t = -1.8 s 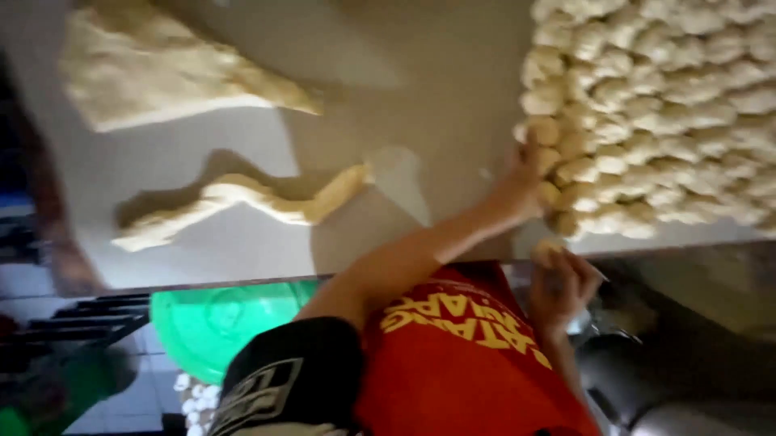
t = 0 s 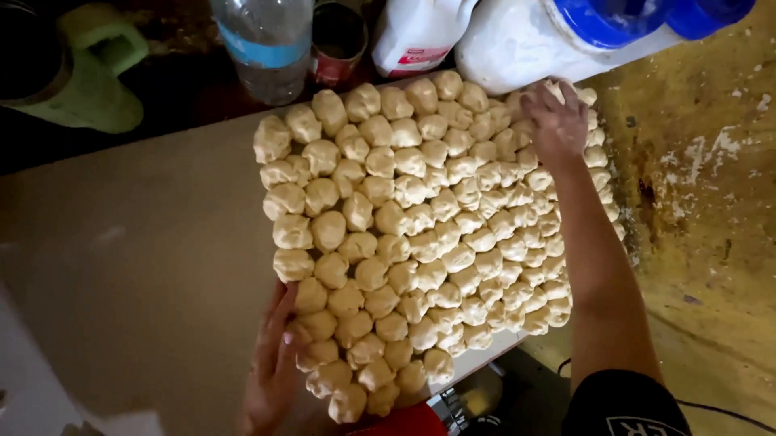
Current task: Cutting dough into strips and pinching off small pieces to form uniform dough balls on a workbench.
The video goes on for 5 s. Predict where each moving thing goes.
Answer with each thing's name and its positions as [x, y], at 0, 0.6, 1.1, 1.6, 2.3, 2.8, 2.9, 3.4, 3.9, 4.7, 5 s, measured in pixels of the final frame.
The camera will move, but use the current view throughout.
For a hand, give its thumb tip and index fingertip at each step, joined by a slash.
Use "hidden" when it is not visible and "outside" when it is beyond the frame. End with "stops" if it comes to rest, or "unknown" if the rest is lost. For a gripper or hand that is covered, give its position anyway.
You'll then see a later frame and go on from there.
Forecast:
left hand: [287, 435]/[281, 388] [238, 384]/[249, 356] [206, 427]/[221, 403] outside outside outside outside outside outside outside outside
right hand: [526, 113]/[523, 97] [481, 128]/[477, 112] [452, 132]/[422, 109] [353, 144]/[324, 124] outside outside outside outside [171, 339]/[176, 303] outside/[191, 422] outside

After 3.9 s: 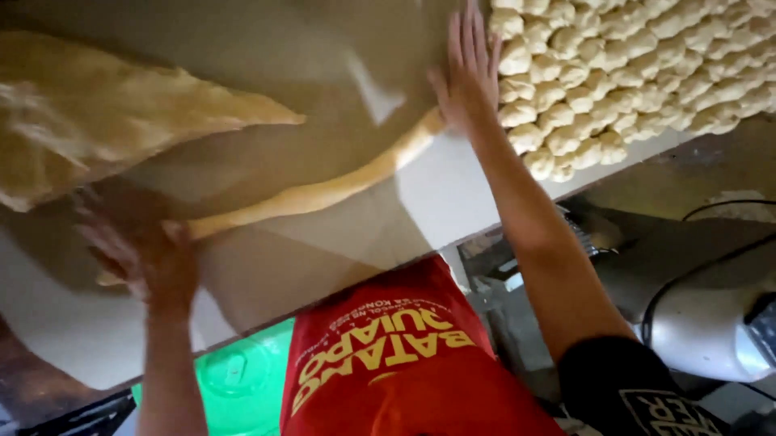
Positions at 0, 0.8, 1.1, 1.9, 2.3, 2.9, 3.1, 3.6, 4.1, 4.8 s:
long dough strip: [303, 199] [303, 193] [302, 189] [281, 201] [285, 197] [267, 204] [274, 205] [256, 199] stops
small dough ball: hidden hidden hidden [436, 65] [423, 41] outside outside stops
small dough ball: hidden hidden hidden hidden hidden hidden hidden [427, 98] [431, 30] outside
left hand: [181, 221]/[105, 203] [475, 140]/[463, 133] [450, 87]/[467, 122] [401, 55]/[429, 99] [415, 89]/[441, 119] [407, 135]/[380, 107] [407, 118]/[392, 116] [387, 100]/[420, 134] [433, 116]/[397, 69] [370, 111]/[395, 147]
right hand: [429, 70]/[453, 17] [504, 137]/[494, 84] [451, 140]/[440, 86] [403, 119]/[392, 52] [397, 50]/[404, 43] outside [430, 78]/[413, 7] [391, 109]/[399, 95] [429, 48]/[405, 25] [398, 137]/[362, 90]

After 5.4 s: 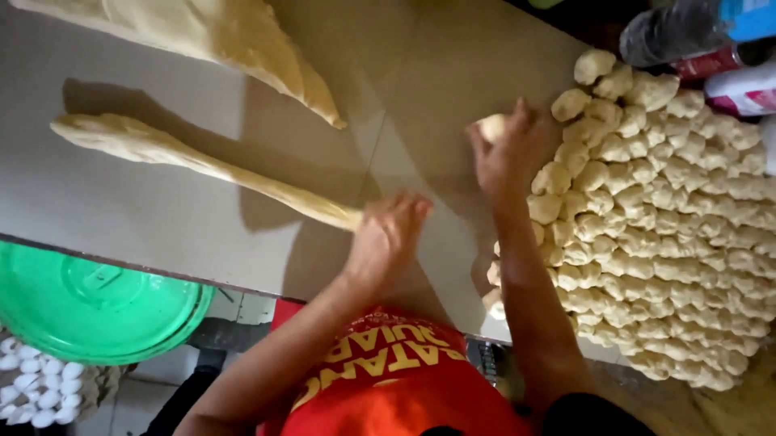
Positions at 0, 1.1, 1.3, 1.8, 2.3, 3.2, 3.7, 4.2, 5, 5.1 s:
long dough strip: [224, 171] [203, 170] [186, 163] [178, 154] [200, 150] [161, 178] [227, 188] [291, 204] [285, 233] [290, 241]
small dough ball: [491, 128] [554, 119] stops
small dough ball: hidden hidden [356, 183] [466, 140] [540, 148] stops
small dough ball: hidden hidden hidden hidden hidden [312, 193] [525, 173] stops
small dough ball: hidden hidden hidden hidden hidden hidden hidden hidden [347, 224] [361, 217]
left hand: [430, 208]/[431, 216] [328, 163]/[331, 200] [326, 158]/[335, 169] [328, 195]/[328, 166] [263, 197]/[252, 133] [273, 200]/[265, 160] [308, 172]/[334, 151] [274, 219]/[274, 187] [299, 208]/[312, 200] [290, 237]/[297, 217]
right hand: [475, 129]/[521, 101] [353, 187]/[362, 128] [298, 188]/[333, 151] [417, 128]/[459, 128] [504, 138]/[569, 128] [221, 197]/[261, 161] [403, 154]/[453, 132] [403, 206]/[428, 177] [281, 198]/[296, 201] [298, 201]/[319, 202]

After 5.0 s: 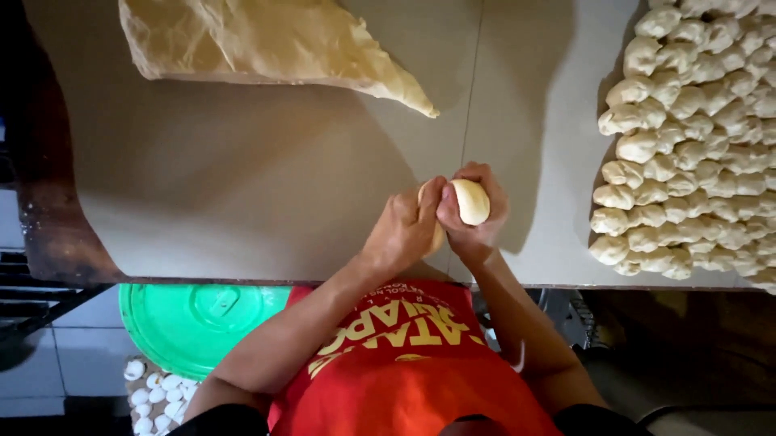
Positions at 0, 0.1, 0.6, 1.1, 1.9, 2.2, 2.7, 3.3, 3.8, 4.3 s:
long dough strip: [434, 218] [435, 225] [396, 185] [441, 216] [371, 196] [404, 206] [476, 196] [551, 186] hidden hidden
small dough ball: [470, 201] [476, 192] [530, 167] [605, 142] [605, 142] [605, 142] [605, 142] [605, 142] hidden hidden
left hand: [443, 193]/[447, 184] [438, 221]/[448, 200] [407, 197]/[385, 158] [447, 212]/[445, 212] [397, 211]/[385, 154] [323, 209]/[321, 158] [377, 179]/[398, 145] [586, 198]/[571, 170] [638, 163]/[615, 135] [427, 191]/[416, 160]
right hand: [443, 185]/[453, 184] [446, 185]/[465, 183] [523, 176]/[554, 142] [405, 239]/[430, 181] [442, 131]/[482, 89] [413, 207]/[437, 154] [385, 212]/[378, 183] [581, 200]/[626, 185] [592, 205]/[616, 190] outside

